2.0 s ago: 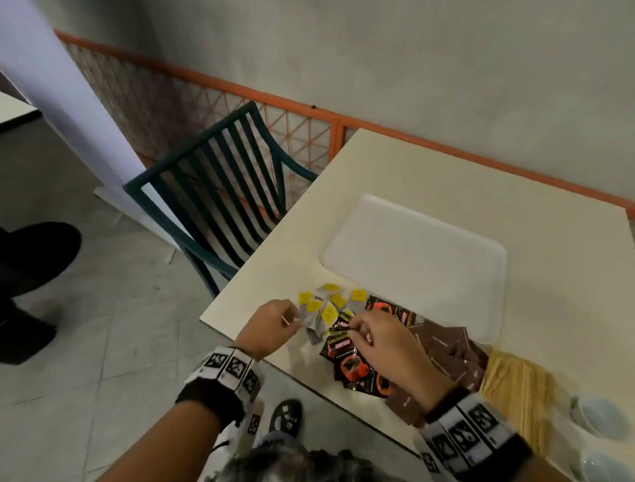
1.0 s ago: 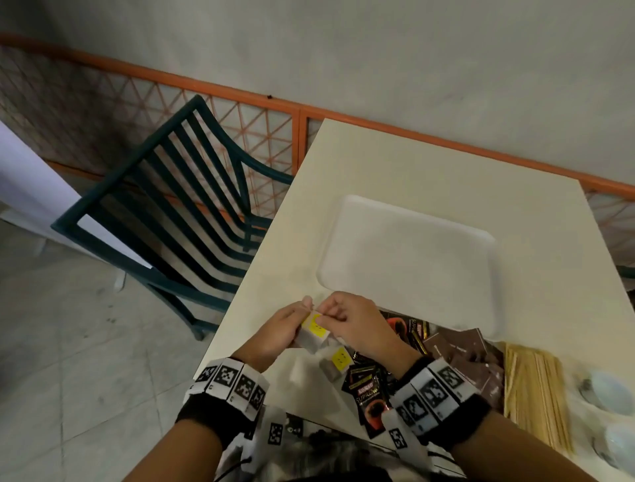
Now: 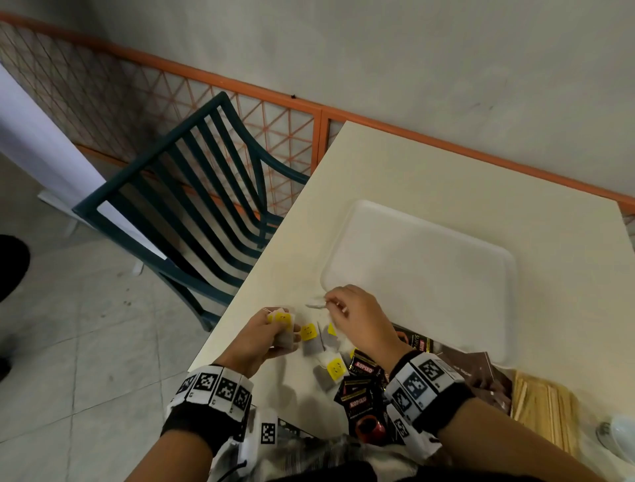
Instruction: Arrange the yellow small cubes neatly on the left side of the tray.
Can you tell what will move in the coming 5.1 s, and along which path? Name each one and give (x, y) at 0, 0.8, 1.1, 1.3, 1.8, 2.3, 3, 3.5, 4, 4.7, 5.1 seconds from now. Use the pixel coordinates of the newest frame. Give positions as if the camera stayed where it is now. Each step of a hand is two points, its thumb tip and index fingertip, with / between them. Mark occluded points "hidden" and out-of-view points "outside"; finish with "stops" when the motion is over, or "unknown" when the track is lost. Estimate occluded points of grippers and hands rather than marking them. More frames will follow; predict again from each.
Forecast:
bunch of yellow-tagged tea bags: (283, 327) (282, 332) (288, 333) (289, 335) (304, 335) (300, 309) (273, 320) (265, 323) (263, 321) (303, 308) (314, 293)
left hand: (288, 317)/(295, 314) (293, 330)/(289, 327) (298, 330)/(292, 324) (299, 329)/(293, 323) (309, 347)/(302, 339) (318, 298)/(314, 302) (281, 307)/(282, 303) (273, 309)/(274, 308) (273, 309)/(275, 307) (313, 289)/(320, 282) (321, 284)/(324, 273)
right hand: (329, 300)/(324, 298) (369, 323)/(360, 310) (356, 323)/(357, 318) (335, 324)/(334, 318) (320, 342)/(320, 323) (304, 312)/(307, 291) (330, 360)/(336, 326) (324, 322)/(320, 300) (320, 324)/(315, 309) (302, 311)/(300, 280) (342, 289)/(339, 293)

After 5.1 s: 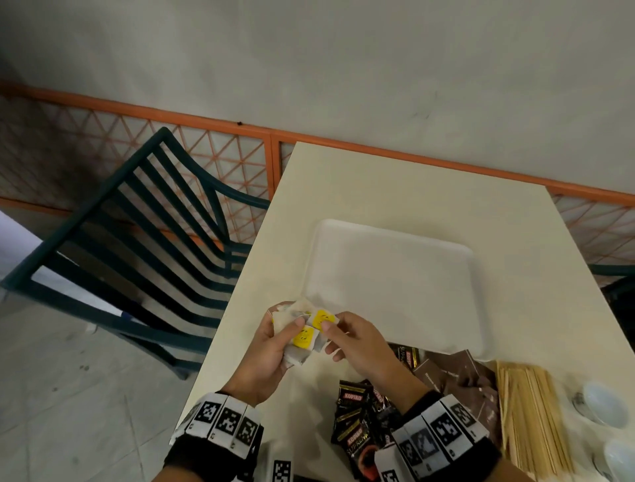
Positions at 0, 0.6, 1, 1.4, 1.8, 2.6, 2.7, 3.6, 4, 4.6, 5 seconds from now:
bunch of yellow-tagged tea bags: (296, 331) (317, 311) (287, 287) (283, 284) (285, 281) (300, 254) (293, 254) (287, 258) stops
yellow-tagged tea bag: (322, 322) (380, 286) (340, 240) (335, 241) (331, 231) stops
yellow-tagged tea bag: hidden hidden hidden hidden hidden (312, 256) (319, 252) (349, 233) (349, 232) stops
left hand: (302, 318)/(302, 306) (324, 300)/(320, 286) (292, 278)/(294, 269) (288, 276)/(287, 265) (289, 274)/(291, 264) (310, 240)/(306, 240) (302, 247)/(304, 242) (300, 254)/(291, 246) (305, 248)/(290, 249) (300, 248)/(298, 245) (303, 246)/(298, 243)
right hand: (323, 320)/(321, 323) (383, 287)/(386, 282) (345, 245)/(350, 241) (340, 250)/(334, 243) (335, 239)/(328, 233) (313, 260)/(319, 259) (321, 255)/(326, 254) (352, 240)/(354, 236) (353, 246)/(343, 242) (311, 241)/(310, 246) (301, 252)/(311, 250)

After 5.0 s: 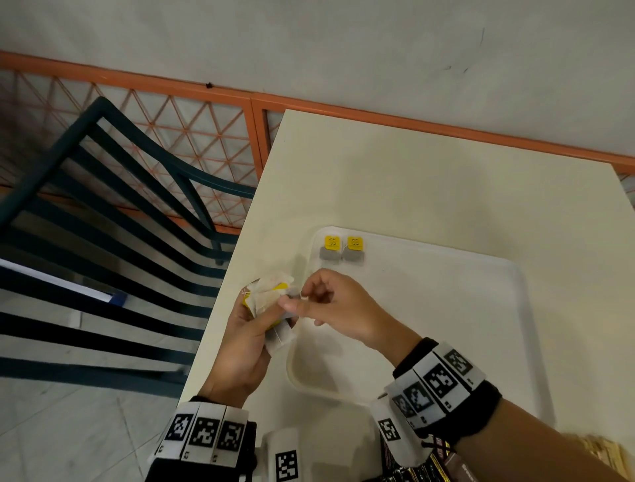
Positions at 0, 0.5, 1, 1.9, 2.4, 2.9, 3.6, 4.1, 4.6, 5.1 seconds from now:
bunch of yellow-tagged tea bags: (270, 308) (267, 307) (272, 305) (266, 316) (275, 313) (279, 315) (277, 319) (289, 321) (280, 328) (276, 335)
yellow-tagged tea bag: hidden (294, 296) (293, 291) (324, 274) stops
yellow-tagged tea bag: hidden hidden hidden hidden (287, 296) (310, 300) (347, 276) stops
yellow-tagged tea bag: hidden hidden hidden hidden hidden hidden hidden (302, 299) (314, 307) (291, 307)
left hand: (288, 297)/(284, 279) (283, 290)/(281, 280) (282, 286)/(284, 276) (270, 303)/(274, 288) (287, 299)/(288, 281) (294, 303)/(289, 283) (276, 299)/(279, 293) (296, 303)/(295, 291) (282, 304)/(289, 297) (277, 301)/(288, 296)
right hand: (286, 303)/(302, 296) (298, 299)/(297, 293) (304, 317)/(292, 306) (333, 279)/(337, 272) (290, 291)/(296, 296) (306, 308)/(302, 299) (345, 278)/(364, 260) (314, 280)/(318, 275) (321, 294)/(324, 282) (297, 305)/(297, 299)

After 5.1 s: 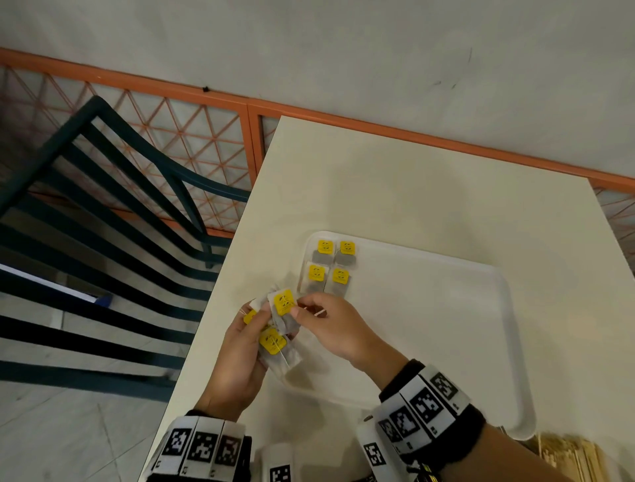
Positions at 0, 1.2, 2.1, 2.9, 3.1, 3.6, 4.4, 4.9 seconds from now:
bunch of yellow-tagged tea bags: (269, 336) (269, 339) (286, 353) (286, 353) (272, 346) (264, 348) (281, 353) (263, 351)
yellow-tagged tea bag: (285, 308) (309, 299) stops
yellow-tagged tea bag: hidden hidden (326, 305) (316, 330) (333, 308) (334, 299) stops
yellow-tagged tea bag: hidden hidden (288, 377) (286, 386) (288, 385) (314, 364) (310, 356) (306, 325)
left hand: (271, 302)/(282, 297) (269, 313)/(275, 306) (291, 318)/(300, 312) (298, 325)/(306, 325) (276, 316)/(285, 316) (264, 317)/(271, 314) (311, 355)/(305, 342) (279, 326)/(282, 327)
right hand: (290, 306)/(291, 301) (313, 297)/(328, 291) (333, 309)/(329, 299) (321, 328)/(321, 325) (335, 308)/(344, 308) (340, 298)/(345, 296) (311, 354)/(307, 342) (310, 330)/(311, 325)

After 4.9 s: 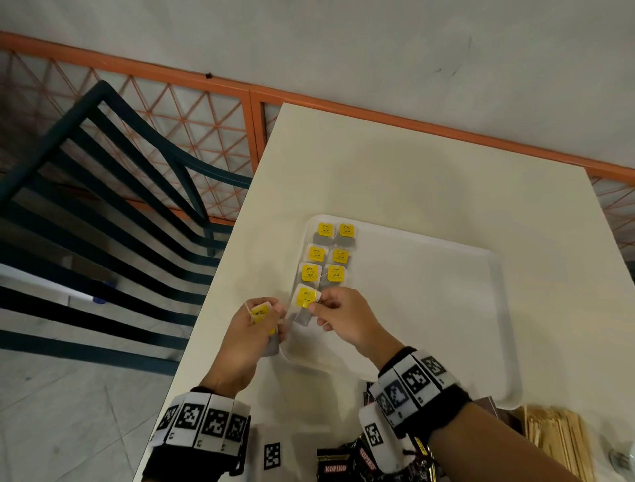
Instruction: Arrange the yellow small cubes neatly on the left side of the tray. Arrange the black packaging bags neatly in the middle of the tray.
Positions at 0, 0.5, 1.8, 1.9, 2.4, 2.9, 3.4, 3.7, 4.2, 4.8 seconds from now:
bunch of black coffee sachets: (352, 462) (352, 462) (352, 462) (352, 462) (352, 462) (352, 462) (354, 462) (348, 441) (348, 438) (329, 401)
left hand: (280, 301)/(283, 302) (264, 293)/(277, 291) (305, 311)/(306, 303) (308, 315)/(308, 303) (307, 307)/(296, 295) (313, 296)/(344, 295) outside/(330, 431) outside/(332, 434) outside/(341, 462) (346, 462)/(336, 436)
right hand: (309, 306)/(311, 302) (303, 290)/(314, 289) (334, 301)/(344, 300) (333, 301)/(345, 299) (341, 298)/(349, 299) (323, 375)/(327, 308) outside/(403, 428) outside outside/(376, 464) (339, 472)/(339, 451)

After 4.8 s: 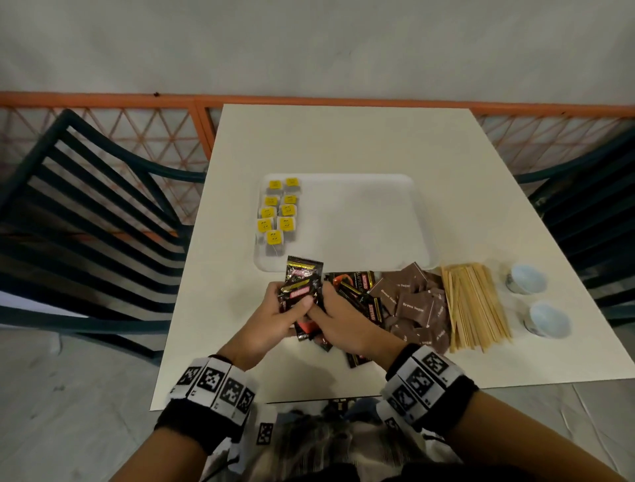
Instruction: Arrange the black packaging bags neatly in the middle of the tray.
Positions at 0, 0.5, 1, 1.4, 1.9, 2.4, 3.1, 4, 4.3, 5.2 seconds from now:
bunch of black coffee sachets: (303, 298) (281, 305) (299, 306) (275, 300) (271, 311) (271, 320) (277, 300) (289, 256) (295, 251) (246, 271)
black coffee sachet: hidden (324, 327) (315, 302) hidden hidden hidden hidden hidden hidden hidden
small stack of black coffee sachets: (350, 282) (350, 282) (350, 282) (349, 279) (324, 298) (310, 308) (292, 295) hidden hidden hidden
black coffee sachet: hidden hidden hidden hidden hidden hidden hidden (314, 227) (338, 219) (334, 187)
left hand: (308, 297)/(300, 288) (281, 302)/(278, 293) (299, 309)/(294, 296) (272, 293)/(268, 283) (268, 304)/(262, 295) (271, 310)/(262, 304) (274, 285)/(281, 280) (292, 234)/(288, 226) (322, 238)/(301, 215) (258, 238)/(240, 219)
right hand: (302, 298)/(303, 295) (329, 318)/(353, 286) (311, 308)/(298, 287) (316, 287)/(316, 287) (323, 301)/(338, 286) (310, 311)/(319, 286) (289, 296)/(290, 276) (308, 241)/(313, 237) (335, 230)/(330, 223) (341, 199)/(339, 194)

